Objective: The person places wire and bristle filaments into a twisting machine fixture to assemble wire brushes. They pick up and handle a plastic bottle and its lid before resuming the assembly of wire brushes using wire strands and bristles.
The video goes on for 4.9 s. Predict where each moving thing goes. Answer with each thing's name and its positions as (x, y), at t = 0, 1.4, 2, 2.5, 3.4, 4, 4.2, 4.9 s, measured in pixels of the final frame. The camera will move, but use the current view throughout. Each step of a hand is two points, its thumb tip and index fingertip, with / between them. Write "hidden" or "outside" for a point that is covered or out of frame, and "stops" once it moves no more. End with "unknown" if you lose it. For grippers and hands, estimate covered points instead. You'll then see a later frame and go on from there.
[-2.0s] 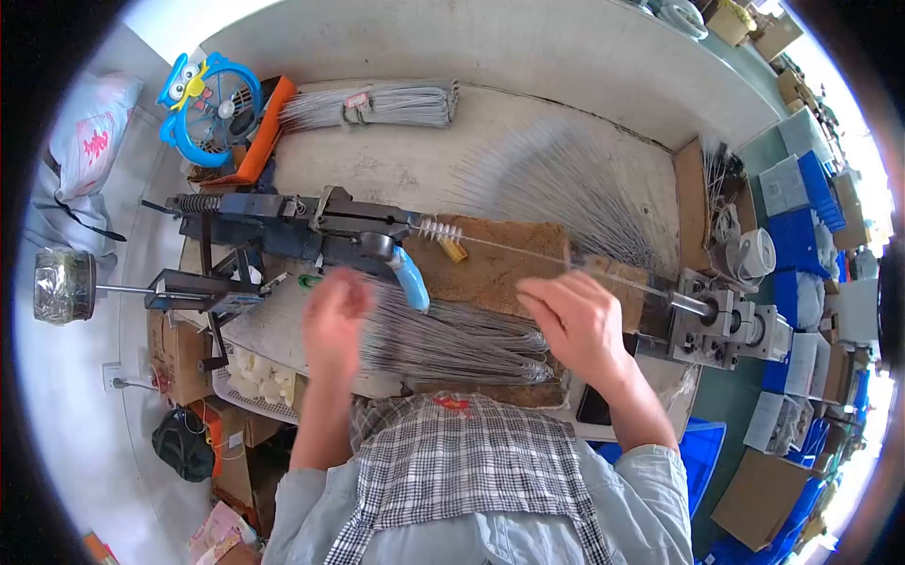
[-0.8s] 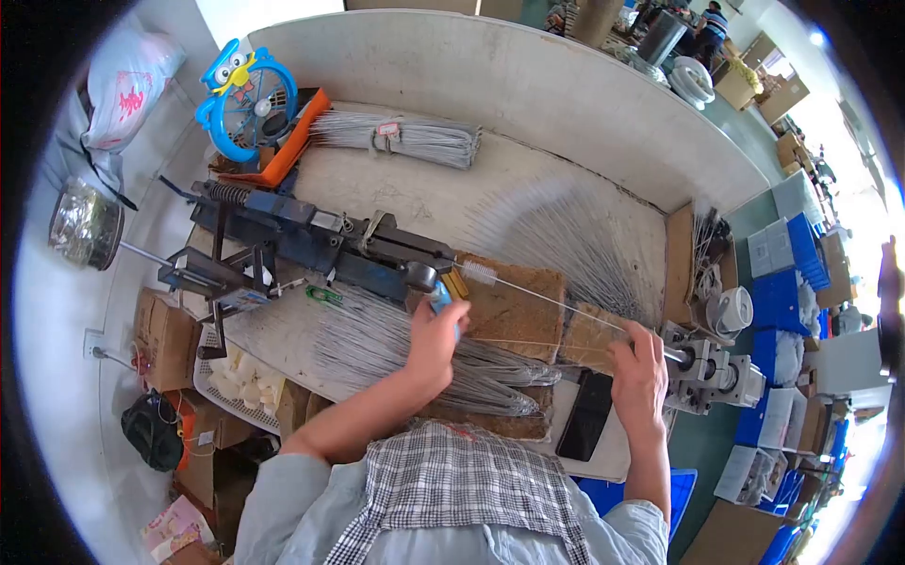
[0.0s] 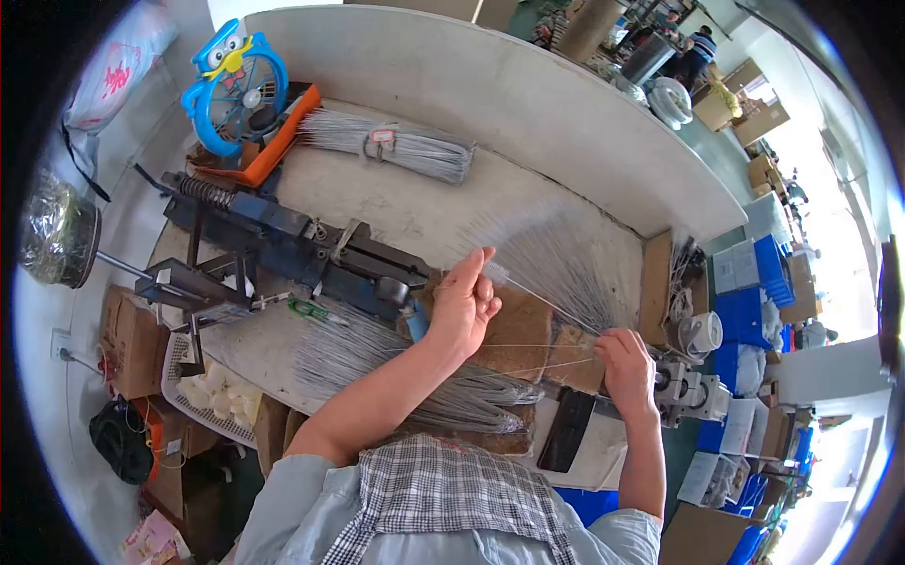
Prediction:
small yellow grooved bristle holder: (448, 305) (448, 305) (448, 305) (448, 305) (446, 305) (447, 325) (455, 326) (525, 312)
folded wire brush stem: (537, 347) (516, 332) (520, 339) (534, 326) stops
tuft of white bristles: hidden hidden hidden hidden hidden hidden (266, 303) (504, 313)
left hand: (478, 252)/(491, 253) (554, 406)/(564, 394) (581, 350)/(574, 358) (425, 322)/(448, 346) (443, 329)/(431, 330) (259, 308)/(272, 308) (260, 307)/(269, 308) (498, 321)/(504, 320)
right hand: (604, 352)/(603, 342) (634, 332)/(634, 326) (629, 374)/(630, 361) (484, 314)/(485, 303) (464, 339)/(465, 321) (452, 334)/(455, 319) (460, 338)/(456, 321) (543, 322)/(539, 310)

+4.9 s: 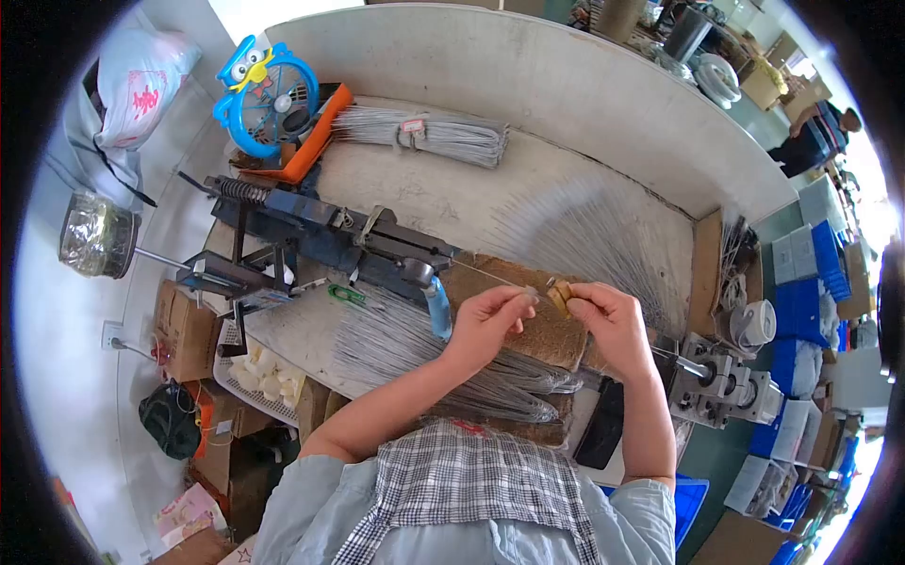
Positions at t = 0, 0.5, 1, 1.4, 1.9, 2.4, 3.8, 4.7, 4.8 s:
small yellow grooved bristle holder: (560, 295) (495, 253) (484, 270) stops
tuft of white bristles: (532, 295) (476, 264) (468, 269) (467, 266) (471, 270) (470, 272) (458, 270) (472, 272) (473, 272)
left hand: (525, 303)/(533, 302) (472, 275)/(483, 282) (445, 261)/(482, 274) (454, 271)/(473, 268) (473, 278)/(480, 271) (462, 280)/(476, 273) (452, 270)/(474, 270) stops
right hand: (571, 304)/(568, 292) (513, 264)/(518, 252) (492, 274)/(499, 265) (482, 281)/(486, 255) (503, 290)/(500, 275) (483, 311)/(476, 288) (470, 306)/(471, 273) (486, 305)/(494, 270) (488, 305)/(495, 271)

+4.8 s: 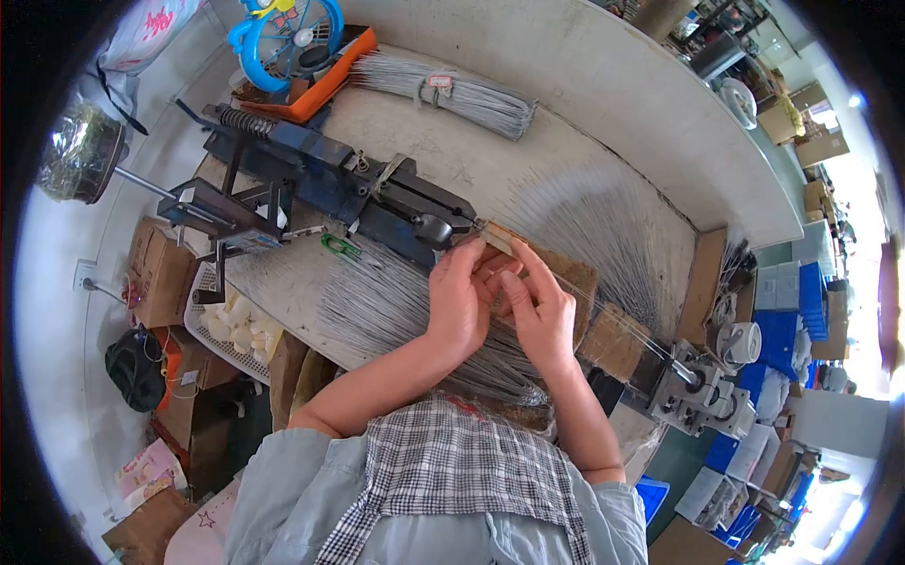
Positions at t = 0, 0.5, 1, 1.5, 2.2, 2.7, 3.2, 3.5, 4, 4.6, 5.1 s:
small yellow grooved bristle holder: (501, 239) (504, 240) (500, 240) (497, 245) (491, 255) stops
clamp lever with blue grip: hidden hidden hidden hidden (467, 284) (467, 284) (503, 287) (388, 227) (437, 264) stops
folded wire brush stem: (580, 294) (580, 294) (580, 294) (591, 298) (618, 314) (618, 314) (618, 314) (618, 314) (624, 299) hidden hidden
folded wire brush stem: hidden hidden hidden hidden hidden hidden hidden hidden hidden (582, 326) (703, 258)
tuft of white bristles: (498, 242) (499, 243) (498, 240) (521, 251) (521, 251) (521, 251) (521, 251) (521, 251) hidden hidden hidden
left hand: (472, 241)/(495, 236) (472, 244)/(495, 238) (495, 246)/(500, 237) (453, 229)/(494, 232) (190, 271)/(200, 276) (281, 276)/(291, 274) (538, 295)/(538, 304) (401, 232)/(440, 267) (578, 316)/(574, 315) (552, 317)/(563, 310) (494, 326)/(499, 319)
right hand: (506, 279)/(517, 244) (498, 283)/(500, 259) (508, 284)/(523, 249) (543, 287)/(547, 274) (544, 369)/(549, 361) (538, 371)/(547, 363) (550, 369)/(554, 361) (573, 379)/(571, 363) (561, 387)/(565, 378) (622, 347)/(624, 336) (672, 344)/(673, 337)

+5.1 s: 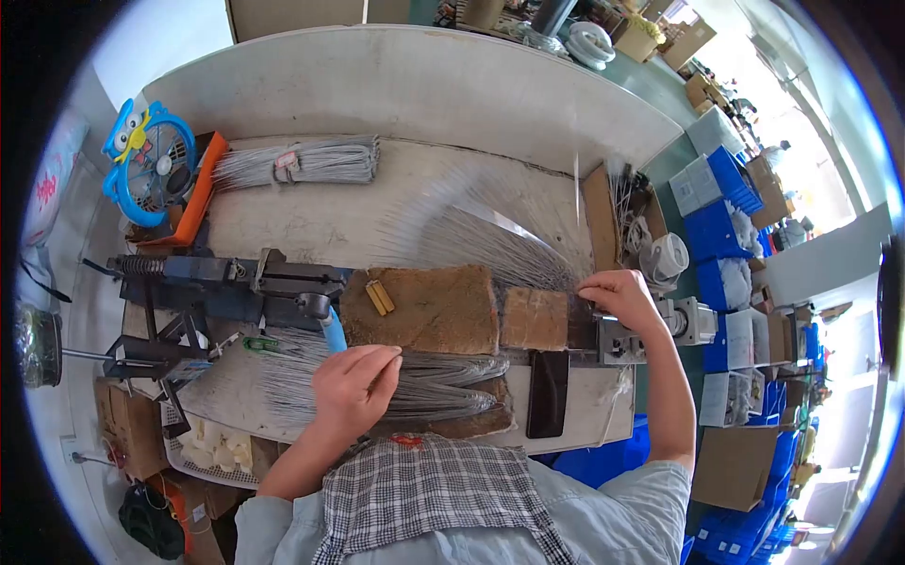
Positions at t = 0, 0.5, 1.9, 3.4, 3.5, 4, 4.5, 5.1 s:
small yellow grooved bristle holder: (379, 297) (379, 297) hidden (466, 315) (464, 313) (378, 279) (369, 285) (373, 284)
folded wire brush stem: (577, 205) (444, 297) (462, 299) stops
tuft of white bristles: hidden hidden hidden (428, 282) (404, 282) (369, 283) (362, 286) (370, 287)
left hand: (395, 361)/(394, 354) (438, 355)/(445, 359) (362, 334)/(353, 330) (424, 293)/(431, 291) (405, 292)/(412, 291) (366, 293)/(376, 302) (339, 289)/(366, 283) (369, 293)/(373, 288)
right hand: (584, 297)/(583, 289) (488, 307)/(491, 295) (375, 308)/(386, 298) (478, 314)/(472, 298) (480, 309)/(476, 295) (386, 286)/(385, 274) (368, 299)/(369, 271) (399, 298)/(392, 282)

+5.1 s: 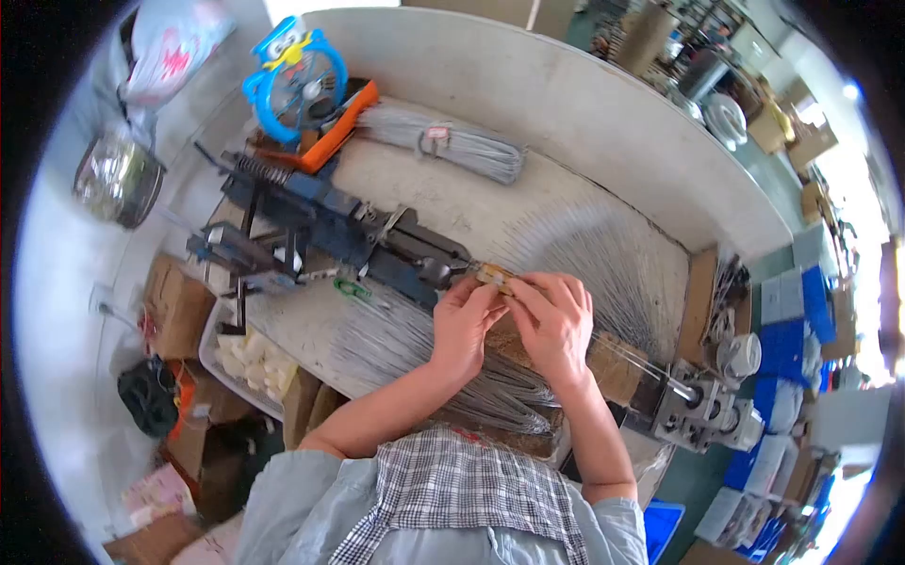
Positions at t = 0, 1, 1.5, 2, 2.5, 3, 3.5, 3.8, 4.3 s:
small yellow grooved bristle holder: (495, 278) (497, 276) (503, 277) (499, 278) (500, 277) (497, 277) (497, 279) (494, 285) (487, 296)
folded wire brush stem: (587, 329) (587, 329) (587, 329) (587, 329) (587, 329) (587, 329) (567, 319) (574, 320) (586, 328)
left hand: (490, 285)/(495, 282) (474, 280)/(493, 278) (463, 284)/(493, 289) (482, 279)/(490, 275) (469, 281)/(490, 275) (484, 279)/(491, 273) (452, 268)/(487, 267) (457, 273)/(490, 272) (304, 293)/(311, 292)
right hand: (517, 300)/(518, 284) (485, 306)/(489, 271) (480, 310)/(477, 286) (499, 307)/(505, 278) (495, 315)/(492, 292) (497, 307)/(500, 277) (536, 317)/(540, 296) (539, 319)/(541, 304) (522, 423)/(528, 405)

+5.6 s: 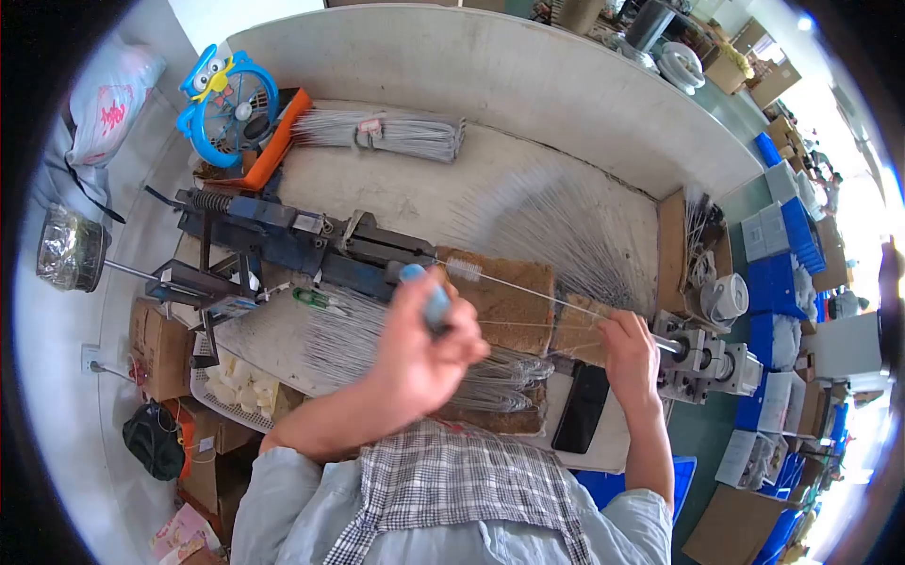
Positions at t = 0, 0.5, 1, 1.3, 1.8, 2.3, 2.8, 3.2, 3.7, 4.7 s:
small yellow grooved bristle holder: (441, 279) (441, 279) (441, 279) (441, 279) (441, 279) (441, 279) (441, 280) (435, 308) (481, 275) (439, 250)
clamp lever with blue grip: (424, 292) (424, 303) (424, 303) (424, 303) (346, 294) (406, 303) (398, 290) (399, 302) (399, 302) hidden
folded wire brush stem: (537, 326) (523, 309) (545, 302) (510, 312) (526, 293) (516, 289) (526, 290) stops
tuft of white bristles: hidden hidden hidden hidden hidden hidden hidden hidden (396, 308) (432, 259)
left hand: (425, 277)/(454, 298) (440, 326)/(457, 343) (585, 306)/(593, 311) (568, 316)/(581, 322) (372, 286)/(404, 303) (420, 298)/(403, 316) (420, 307)/(409, 294) (267, 295)/(281, 299) (387, 304)/(397, 308) (430, 264)/(442, 273)
right hand: (612, 341)/(607, 328) (627, 295)/(624, 288) (654, 330)/(655, 322) (635, 342)/(636, 329) (434, 265)/(435, 257) (424, 255)/(424, 246) (444, 287)/(447, 266) (440, 313)/(442, 297) (491, 281)/(485, 264) (456, 251)/(460, 241)

